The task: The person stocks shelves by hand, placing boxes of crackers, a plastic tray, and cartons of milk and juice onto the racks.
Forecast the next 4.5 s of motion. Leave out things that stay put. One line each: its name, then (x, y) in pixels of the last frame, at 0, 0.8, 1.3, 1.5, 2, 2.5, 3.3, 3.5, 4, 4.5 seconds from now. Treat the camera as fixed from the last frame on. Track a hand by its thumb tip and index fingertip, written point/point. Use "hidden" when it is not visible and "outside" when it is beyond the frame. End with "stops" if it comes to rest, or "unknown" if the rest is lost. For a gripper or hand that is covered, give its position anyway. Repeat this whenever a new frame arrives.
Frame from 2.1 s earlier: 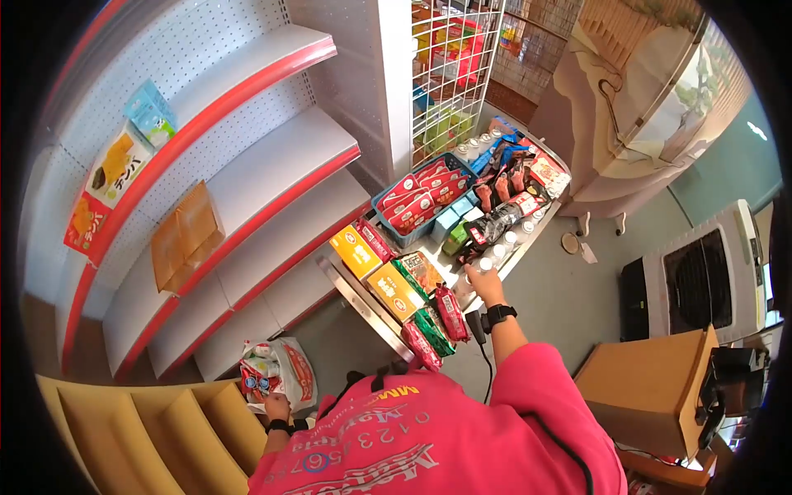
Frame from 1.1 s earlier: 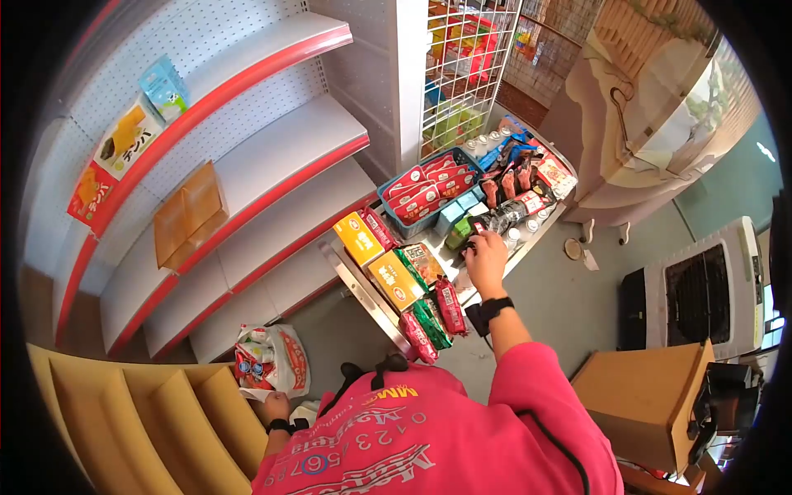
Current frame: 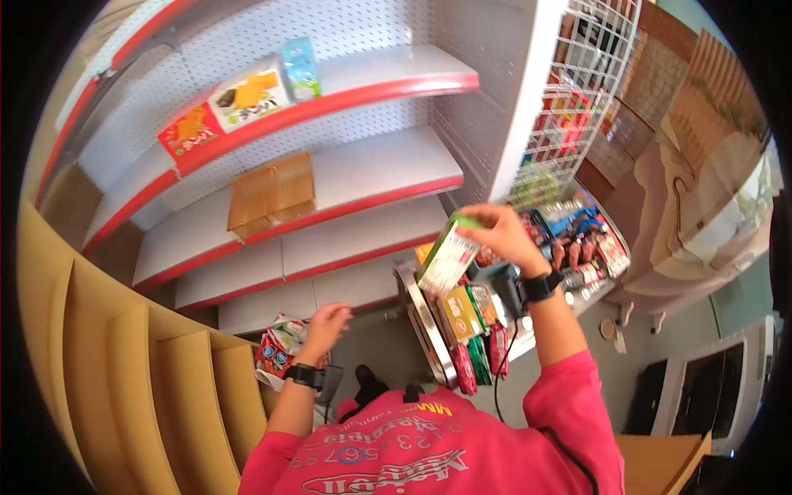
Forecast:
green and white juice cartons: (449, 255) (295, 215) (352, 38) (335, 54) (332, 58) (332, 57) (378, 50) (378, 50) (352, 55) (333, 59)
left hand: (346, 311)/(348, 308) (285, 252)/(291, 245) (260, 235)/(266, 233) (265, 230)/(269, 228) (270, 229)/(274, 228) (274, 233)/(278, 233) stops
right hand: (462, 232)/(459, 217) (282, 223)/(291, 204) (342, 49)/(356, 34) (330, 61)/(340, 47) (330, 69)/(337, 57) (331, 67)/(337, 56) (374, 70)/(378, 55) (376, 68)/(379, 53) (352, 74)/(354, 59) (333, 78)/(338, 65)

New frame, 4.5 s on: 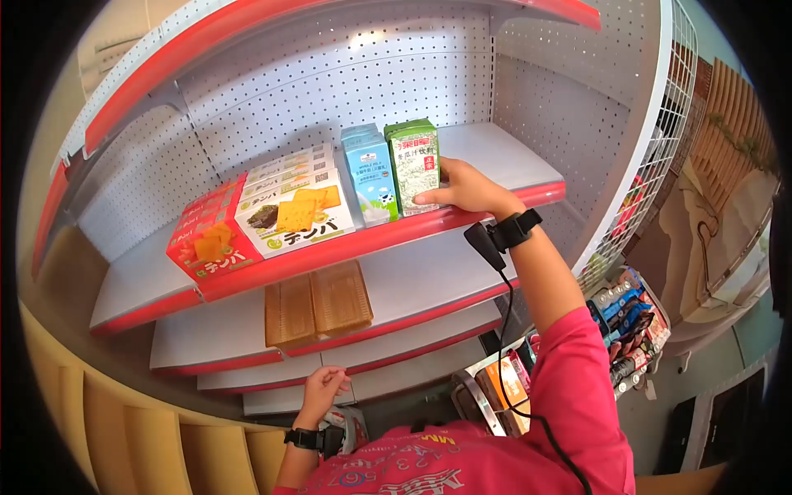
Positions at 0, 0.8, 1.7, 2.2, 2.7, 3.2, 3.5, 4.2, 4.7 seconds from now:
light blue milk carton: hidden hidden (572, 370) (581, 369) (466, 397) (386, 381) (479, 250) (430, 123) (408, 119)
left hand: (341, 373)/(344, 371) (345, 390)/(349, 388) (383, 423)/(385, 420) (397, 429)/(397, 425) (462, 425)/(448, 388) (376, 398)/(364, 364) (358, 354)/(358, 337) (373, 170)/(357, 130) (402, 153)/(395, 122)
right hand: (419, 199)/(415, 171) (618, 347)/(621, 344) (568, 379)/(582, 365) (576, 371)/(592, 363) (474, 380)/(485, 357) (391, 381)/(388, 358) (489, 255)/(495, 232) (434, 140)/(436, 123) (423, 148)/(412, 134)

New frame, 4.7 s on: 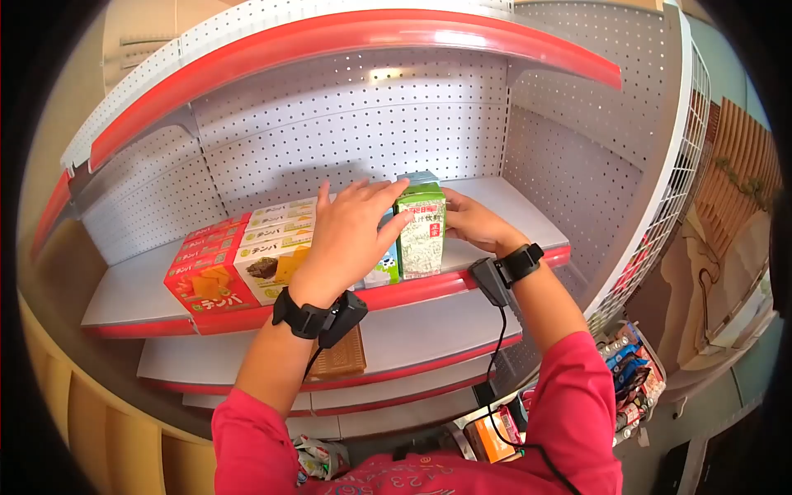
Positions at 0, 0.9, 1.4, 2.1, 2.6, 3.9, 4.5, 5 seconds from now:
white milk carton with landscape picture: hidden hidden hidden hidden hidden (403, 427) (336, 415) (367, 386)
light blue milk carton: hidden hidden hidden hidden hidden (390, 407) (333, 368) (366, 339)
left hand: (408, 220)/(404, 185) (410, 218)/(404, 184) (412, 281)/(411, 250) (342, 434)/(341, 429) (371, 442)/(370, 439) (405, 436)/(371, 413) (339, 432)/(337, 379) (358, 377)/(358, 342)
right hand: (431, 211)/(421, 192) (448, 260)/(418, 205) (511, 346)/(517, 324) (584, 434)/(592, 425) (575, 421)/(592, 412) (385, 435)/(409, 399) (336, 427)/(352, 364) (364, 384)/(376, 329)

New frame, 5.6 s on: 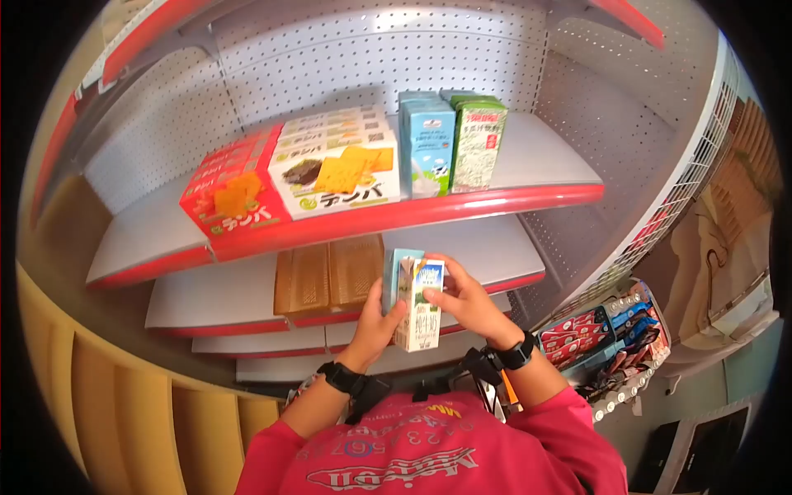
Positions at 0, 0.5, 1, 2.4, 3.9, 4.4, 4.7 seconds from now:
white milk carton with landscape picture: (422, 304) (568, 145) (516, 146) stops
light blue milk carton: (396, 278) (393, 300) (393, 298) (480, 252) (507, 102) (505, 101) (500, 99)
left hand: (402, 300)/(393, 275) (396, 312)/(388, 285) (395, 312)/(386, 286) (444, 288)/(432, 247) (381, 314)/(389, 302) (379, 313)/(386, 302) unknown
right hand: (427, 294)/(428, 257) (580, 155)/(607, 126) (529, 141)/(533, 106) (491, 249)/(487, 205) (529, 112)/(496, 121) (522, 122)/(501, 118) (519, 123)/(498, 121)

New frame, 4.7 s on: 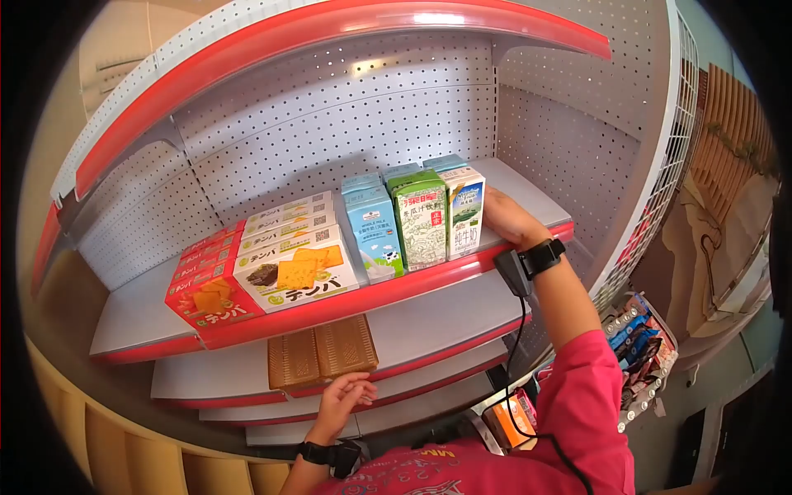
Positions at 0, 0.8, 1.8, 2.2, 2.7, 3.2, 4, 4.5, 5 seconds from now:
right hand: (467, 184)/(449, 184) (468, 179)/(446, 190) (478, 166)/(443, 180) (477, 190)/(449, 180) (458, 236)/(444, 186) (510, 187)/(503, 157) (629, 434)/(633, 430) (594, 384)/(613, 367) (613, 380)/(634, 365)

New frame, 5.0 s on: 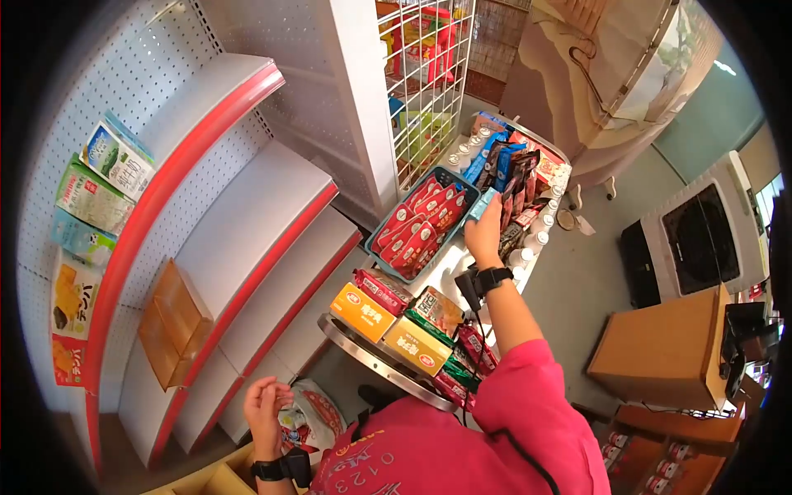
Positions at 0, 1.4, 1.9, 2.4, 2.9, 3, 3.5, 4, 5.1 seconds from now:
light blue milk carton: (478, 210) hidden hidden (320, 323) (166, 411) (163, 416) (142, 386) (140, 356) (158, 370)
light blue milk carton: (488, 199) hidden hidden (312, 302) (159, 398) (158, 405) (145, 373) (141, 344) (72, 234)
left hand: (269, 386)/(272, 378) (266, 383)/(271, 373) (242, 392)/(246, 380) (246, 395)/(234, 366) (203, 403)/(156, 386) (197, 406)/(156, 391) (162, 405)/(143, 367) (136, 368)/(152, 335) (167, 378)/(148, 352)
right hand: (475, 220)/(497, 193) (465, 250)/(459, 193) (457, 272)/(445, 212) (359, 340)/(297, 232) (178, 433)/(115, 385) (173, 441)/(112, 392) (137, 373)/(120, 341) (126, 326)/(125, 316) (106, 297)/(83, 275)

